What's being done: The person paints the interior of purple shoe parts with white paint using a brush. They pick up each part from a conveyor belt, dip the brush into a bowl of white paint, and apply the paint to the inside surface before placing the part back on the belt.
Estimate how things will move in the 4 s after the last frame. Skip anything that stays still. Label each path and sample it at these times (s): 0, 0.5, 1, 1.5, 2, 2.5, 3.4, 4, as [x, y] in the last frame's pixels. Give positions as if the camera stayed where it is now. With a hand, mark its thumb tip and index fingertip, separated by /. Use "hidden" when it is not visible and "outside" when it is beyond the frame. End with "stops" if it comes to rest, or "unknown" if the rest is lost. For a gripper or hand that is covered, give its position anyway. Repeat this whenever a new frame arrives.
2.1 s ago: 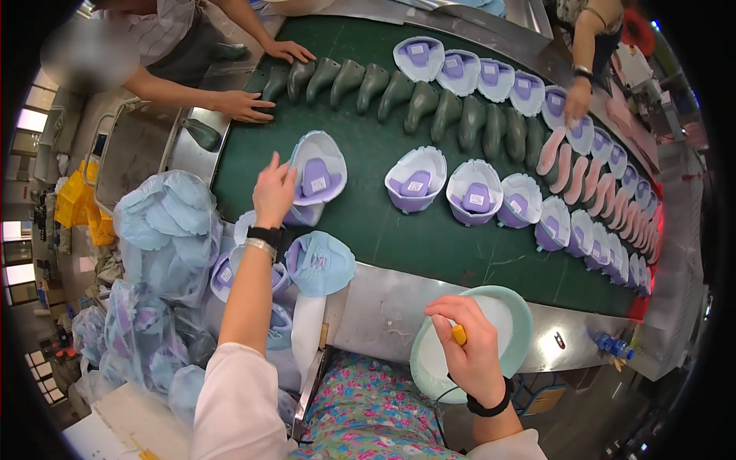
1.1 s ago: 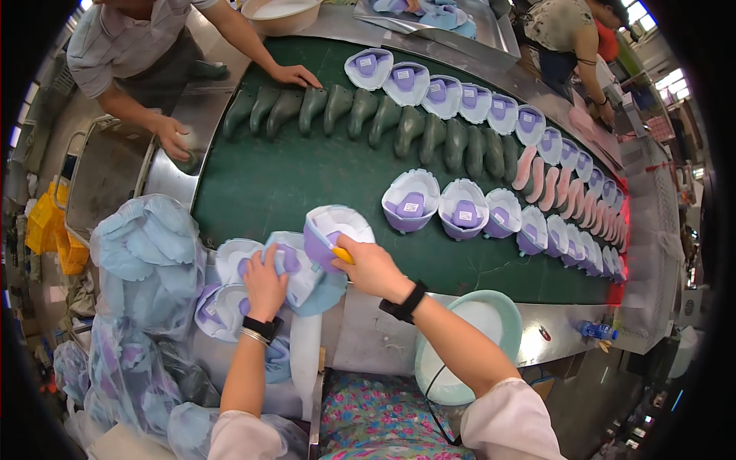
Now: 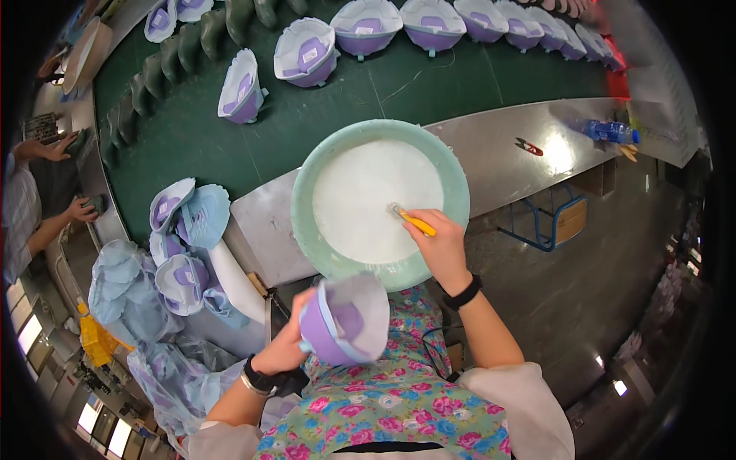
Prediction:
yellow-handled paintbrush: [412, 220] [427, 233] [446, 292] [482, 248] [421, 245] [381, 219] [223, 274] [350, 301]
purple and blue shoe upper: [344, 320] [377, 273] [361, 252] [343, 288] [359, 312] [196, 119] [220, 99] [220, 99]
purple and blue shoe upper: [171, 204] [171, 204] [171, 204] [171, 204] [171, 204] [171, 204] [190, 194] [285, 331]
left hand: [328, 333]/[320, 289] [342, 291]/[334, 251] [317, 273]/[303, 242] [287, 274]/[308, 260] [343, 290]/[364, 260] [216, 143]/[202, 135] [198, 225]/[181, 213] [279, 336]/[267, 296]
right hand: [411, 225]/[416, 214] [434, 248]/[436, 230] [441, 283]/[448, 283] [478, 258]/[484, 244] [419, 243]/[432, 238] [384, 205]/[392, 208] [218, 269]/[197, 245] [326, 298]/[320, 279]

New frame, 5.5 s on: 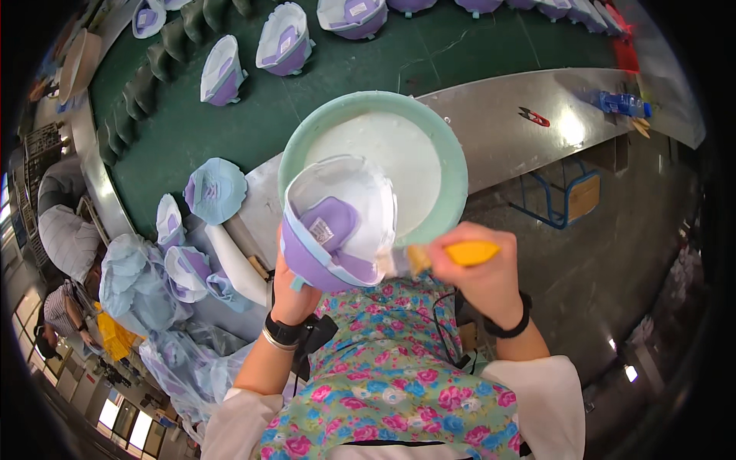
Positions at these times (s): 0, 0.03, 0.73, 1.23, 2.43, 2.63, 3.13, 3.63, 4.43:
yellow-handled paintbrush: [437, 255] [438, 244] [441, 251] [399, 216] [334, 334] [423, 262] [408, 201] [420, 218] [382, 307]
purple and blue shoe upper: [338, 224] [337, 226] [355, 278] [208, 91] stops
purple and blue shoe upper: [215, 190] [215, 190] [215, 190] [215, 190] [294, 289] [336, 360] [313, 296] [351, 260] [339, 283]
left hand: [311, 241]/[308, 221] [308, 241]/[310, 223] [329, 255]/[345, 252] [203, 142]/[193, 133] [289, 310]/[271, 274] [329, 376]/[338, 345] [302, 314]/[285, 278] [329, 270]/[321, 239] [329, 290]/[335, 267]
right hand: [432, 252]/[441, 249] [437, 242]/[445, 239] [445, 240]/[450, 243] [402, 199]/[410, 208] [318, 332]/[307, 308] [414, 249]/[413, 233] [407, 206]/[410, 194] [422, 233]/[424, 220] [392, 314]/[389, 298]

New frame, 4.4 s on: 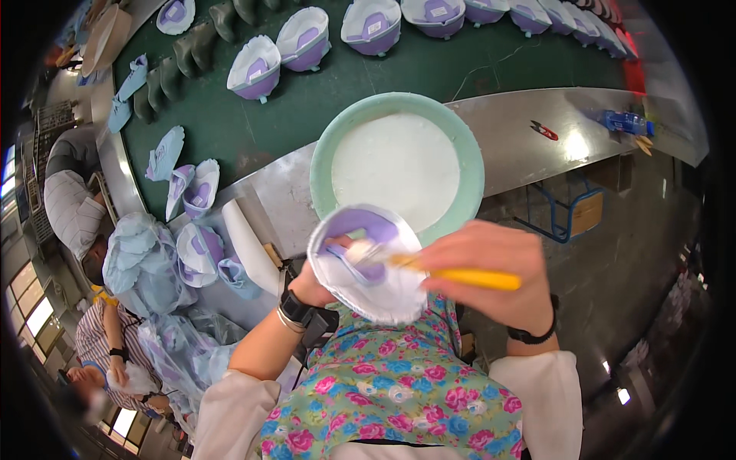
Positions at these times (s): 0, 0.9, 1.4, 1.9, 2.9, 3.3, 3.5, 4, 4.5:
yellow-handled paintbrush: [428, 267] [343, 200] [262, 165] [339, 177] [419, 193] [422, 204] [441, 224] [454, 217] [423, 240]
purple and blue shoe upper: [367, 263] [244, 93] stops
purple and blue shoe upper: [164, 153] [164, 153] [141, 159] [217, 215] [353, 254] [376, 247] [363, 233] [346, 233] [370, 282]
left hand: [356, 270]/[364, 247] [226, 144]/[217, 132] [154, 177]/[151, 172] [240, 245]/[213, 193] [326, 266]/[324, 235] [350, 256]/[348, 224] [342, 250]/[334, 219] [317, 233]/[323, 218] [339, 252]/[358, 245]
right hand: [436, 276]/[437, 256] [350, 183]/[356, 199] [248, 174]/[252, 160] [260, 265]/[250, 244] [419, 198]/[423, 187] [427, 217]/[430, 201] [438, 223]/[444, 221] [452, 223]/[457, 214] [425, 238]/[430, 237]

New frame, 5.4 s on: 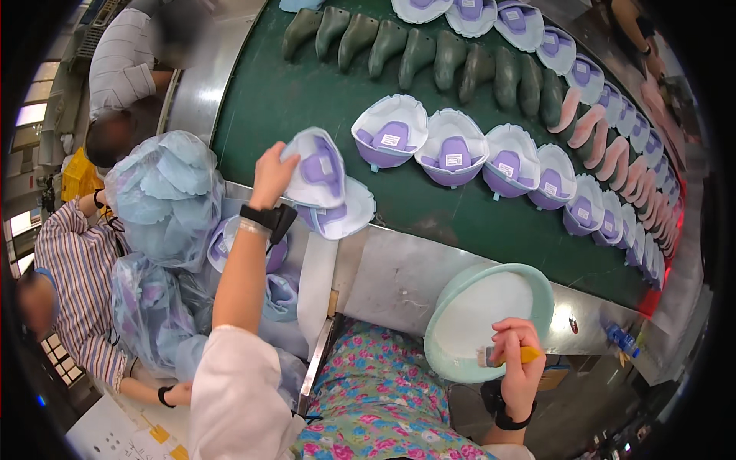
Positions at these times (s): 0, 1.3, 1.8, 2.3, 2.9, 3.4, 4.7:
yellow-handled paintbrush: [509, 355] [514, 361] [501, 356] [493, 387] [496, 408] [492, 394] [382, 396]
purple and blue shoe upper: [344, 210] [344, 210] [344, 210] [344, 210] [344, 210] [344, 210] [362, 333]
purple and blue shoe upper: [314, 169] [373, 421] [421, 351] [440, 344] [423, 369] [402, 334] [353, 110]
left hand: [293, 162]/[285, 155] [361, 435]/[387, 411] [405, 358]/[406, 324] [419, 356]/[427, 320] [419, 348]/[431, 347] [381, 314]/[394, 300] [347, 357]/[349, 294]
right hand: [506, 338]/[499, 342] [513, 361]/[518, 355] [494, 362]/[504, 353] [492, 386]/[493, 387] [497, 411]/[508, 404] [499, 388]/[498, 392] [371, 390]/[366, 370]

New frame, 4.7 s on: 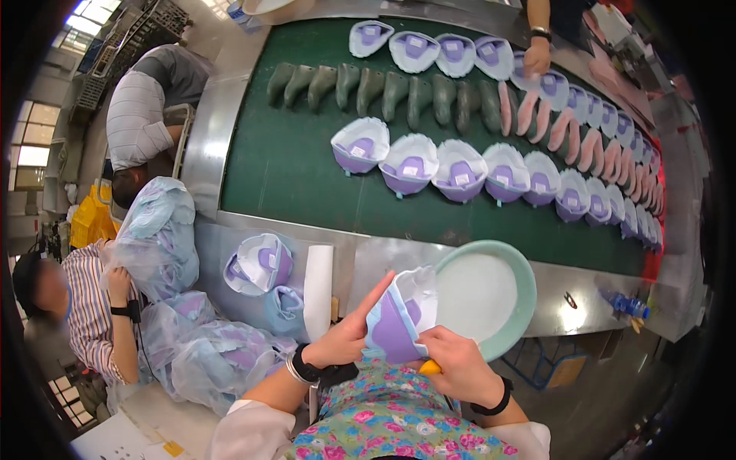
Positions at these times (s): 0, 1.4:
yellow-handled paintbrush: [430, 367] [496, 355]
purple and blue shoe upper: [401, 315] [420, 328]
left hand: [392, 335]/[388, 277] [425, 333]/[423, 310]
right hand: [418, 365]/[412, 343] [495, 356]/[498, 354]

